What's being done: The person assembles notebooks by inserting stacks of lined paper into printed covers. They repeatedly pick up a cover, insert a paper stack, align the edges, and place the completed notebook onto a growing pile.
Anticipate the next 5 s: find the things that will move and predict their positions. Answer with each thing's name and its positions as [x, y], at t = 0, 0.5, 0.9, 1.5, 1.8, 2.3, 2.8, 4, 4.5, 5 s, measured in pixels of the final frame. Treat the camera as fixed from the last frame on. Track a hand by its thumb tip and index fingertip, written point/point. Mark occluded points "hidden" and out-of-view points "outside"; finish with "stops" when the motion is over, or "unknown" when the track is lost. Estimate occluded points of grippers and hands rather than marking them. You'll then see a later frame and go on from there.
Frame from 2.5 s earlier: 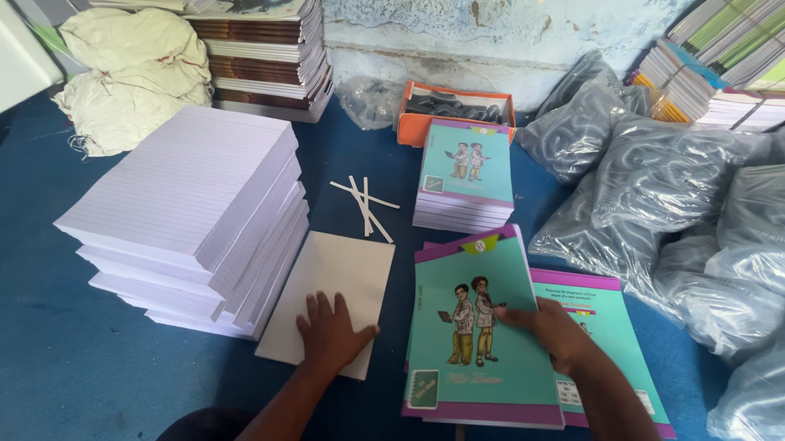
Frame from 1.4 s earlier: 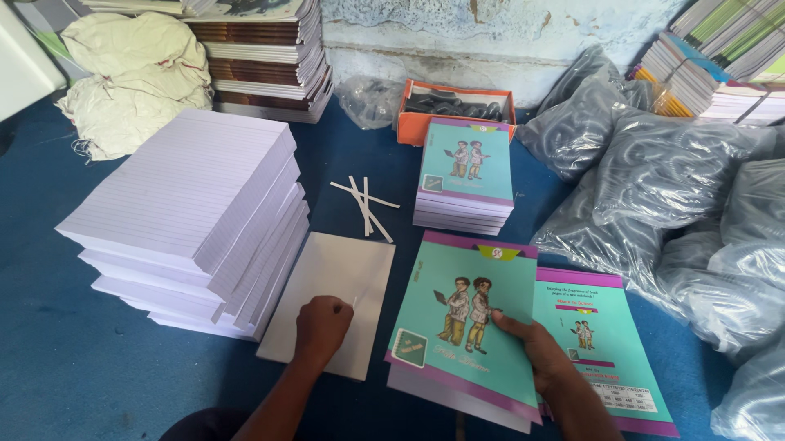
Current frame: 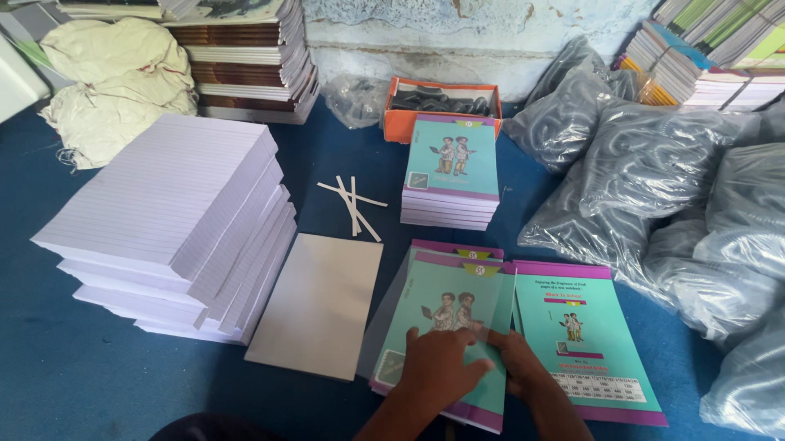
teal and purple notebook with lined pages: [449, 336] [452, 334] [449, 329] [452, 332] [449, 336] [451, 338] [454, 333] [470, 319] [468, 314] [473, 312]
clear plastic cover sheet: [434, 337] [449, 337] [442, 333] [451, 335] [448, 340] [450, 340] [454, 333] [470, 321] [468, 316] [473, 315]
left hand: [482, 366]/[473, 339] [409, 316]/[375, 281] [409, 319]/[387, 305] [405, 318]/[401, 315] [405, 323]/[404, 319] [403, 326]/[404, 320] [406, 327]/[405, 322] [412, 300]/[398, 276] [413, 301]/[405, 288] [400, 297]/[401, 280]
right hand: [478, 327]/[472, 334] [477, 327]/[472, 328] [480, 322]/[474, 324] [480, 321]/[474, 322] [477, 325]/[472, 329] [477, 326]/[474, 332] [509, 294]/[485, 313] [475, 304]/[457, 291] [510, 310]/[516, 282] [552, 313]/[549, 287]

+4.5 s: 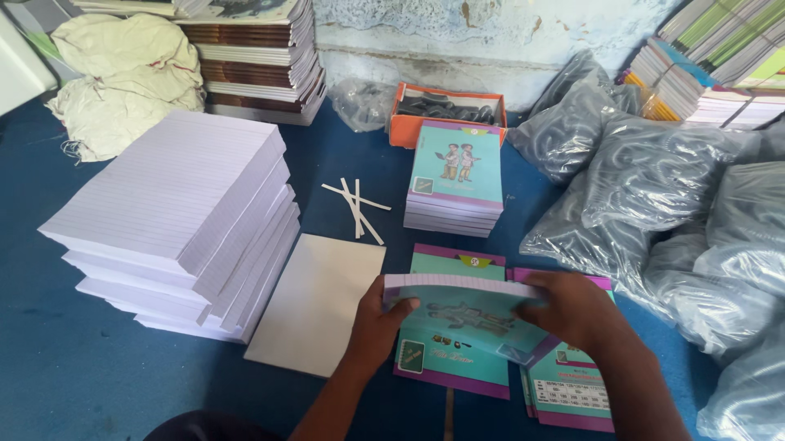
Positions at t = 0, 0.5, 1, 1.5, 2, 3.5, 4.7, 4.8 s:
teal and purple notebook with lined pages: [472, 315] [477, 313] [474, 316] [476, 317] [473, 318] [459, 319] [486, 273] [482, 273]
clear plastic cover sheet: [472, 317] [477, 316] [474, 318] [476, 319] [473, 320] [459, 321] [486, 275] [482, 275]
left hand: [418, 300]/[410, 288] [405, 296]/[406, 280] [398, 294]/[399, 277] [404, 302]/[407, 292] [401, 305]/[402, 296] [402, 303]/[402, 298] [444, 270]/[434, 265] [442, 272]/[432, 269]
right hand: [514, 312]/[520, 285] [555, 317]/[553, 291] [547, 324]/[548, 306] [550, 324]/[547, 308] [547, 323]/[545, 308] [456, 315]/[455, 295] [512, 280]/[512, 275] [507, 282]/[506, 282]

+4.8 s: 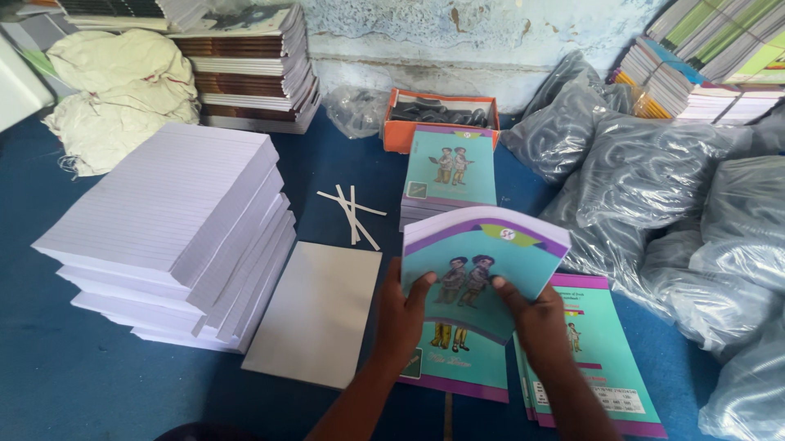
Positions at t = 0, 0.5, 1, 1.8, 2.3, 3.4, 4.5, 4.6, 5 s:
teal and purple notebook with lined pages: [473, 276] [467, 290] [465, 285] [465, 290] [466, 288] [466, 285] [460, 186] [460, 172] [460, 142]
clear plastic cover sheet: [473, 278] [467, 291] [465, 286] [465, 291] [466, 289] [466, 286] [460, 186] [460, 172] [460, 142]
left hand: [433, 276]/[423, 273] [428, 287]/[418, 276] [427, 285]/[414, 278] [419, 290]/[406, 283] [417, 294]/[408, 284] [411, 298]/[402, 282] [416, 170]/[414, 166] [418, 155]/[415, 154] [425, 127]/[422, 128]
right hand: [498, 284]/[498, 284] [490, 297]/[492, 294] [487, 298]/[492, 296] [485, 303]/[505, 293] [494, 302]/[510, 288] [509, 310]/[508, 295] [516, 183]/[511, 185] [515, 168]/[511, 171] [505, 139]/[503, 143]

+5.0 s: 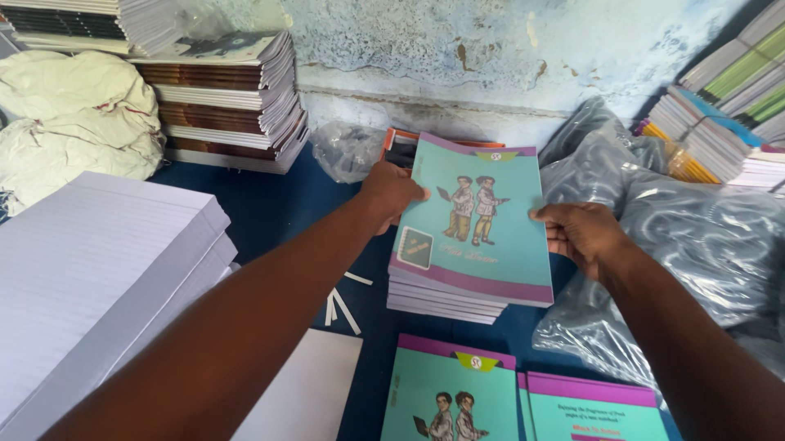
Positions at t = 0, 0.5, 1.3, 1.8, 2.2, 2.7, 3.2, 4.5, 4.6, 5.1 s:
teal and purple notebook with lined pages: [473, 214] [461, 214] [458, 223] stops
clear plastic cover sheet: [473, 214] [461, 214] [458, 223] stops
left hand: [428, 192]/[424, 192] [423, 195]/[422, 195] [419, 209]/[417, 207] [419, 211]/[415, 207] [421, 213]/[413, 207] [418, 215]/[412, 209] [418, 215]/[412, 210] [419, 209]/[406, 204] [419, 210]/[416, 194] [453, 252]/[428, 223]
right hand: [535, 215]/[531, 219] [512, 210]/[509, 215] [503, 221]/[502, 227] [500, 223]/[499, 230] [503, 224]/[503, 232] [501, 225]/[500, 231] [499, 227]/[502, 232] [501, 232]/[498, 218] [501, 231]/[499, 217] [494, 230]/[498, 218]

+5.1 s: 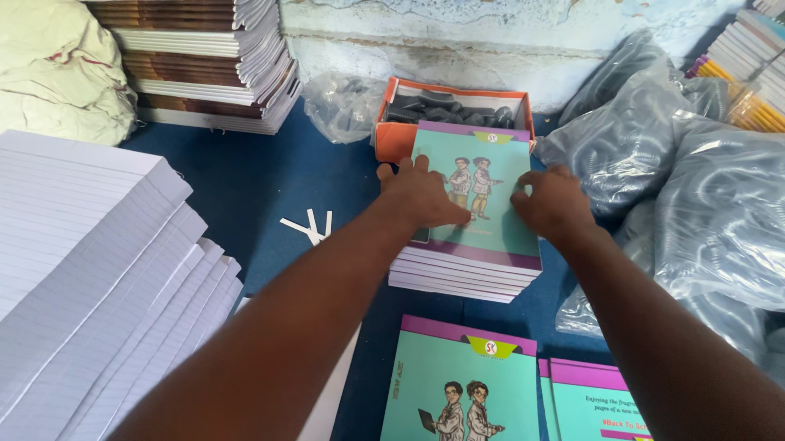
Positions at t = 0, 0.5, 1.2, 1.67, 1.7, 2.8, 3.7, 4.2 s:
left hand: [466, 224]/[435, 188] [462, 227]/[435, 180] [450, 223]/[436, 202] [423, 298]/[435, 255] [423, 299]/[435, 255] outside/[436, 382] outside outside
right hand: [516, 196]/[521, 181] [486, 249]/[490, 240] [491, 251]/[492, 241] [491, 253]/[495, 242] [492, 252]/[495, 243] [535, 394]/[527, 388] outside outside

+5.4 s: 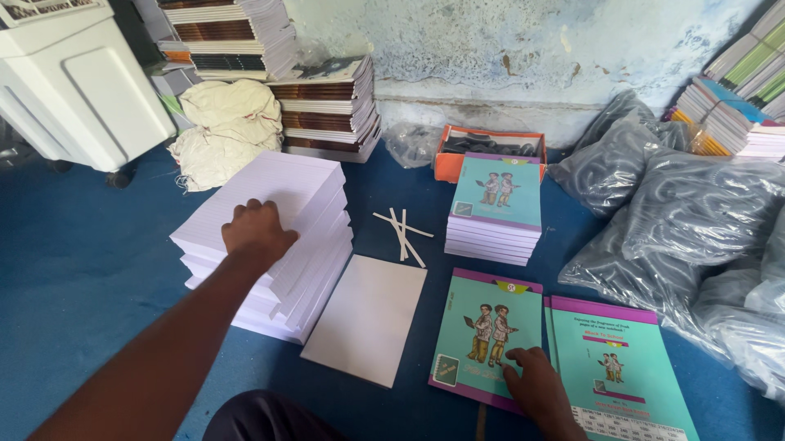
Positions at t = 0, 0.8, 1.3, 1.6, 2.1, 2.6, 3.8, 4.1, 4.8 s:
left hand: [297, 239]/[272, 219] [297, 236]/[272, 225] [297, 235]/[272, 230] [293, 232]/[275, 225] [278, 223]/[267, 213] [279, 221]/[267, 217] [284, 226]/[268, 231] [273, 230]/[262, 226] [221, 187]/[227, 190]
right hand: [506, 367]/[510, 357] [504, 371]/[508, 361] [505, 373]/[508, 363] [505, 373]/[508, 364] [503, 371]/[507, 360] [415, 284]/[414, 276] [282, 193]/[290, 207] [274, 200]/[287, 209] [289, 202]/[295, 197]

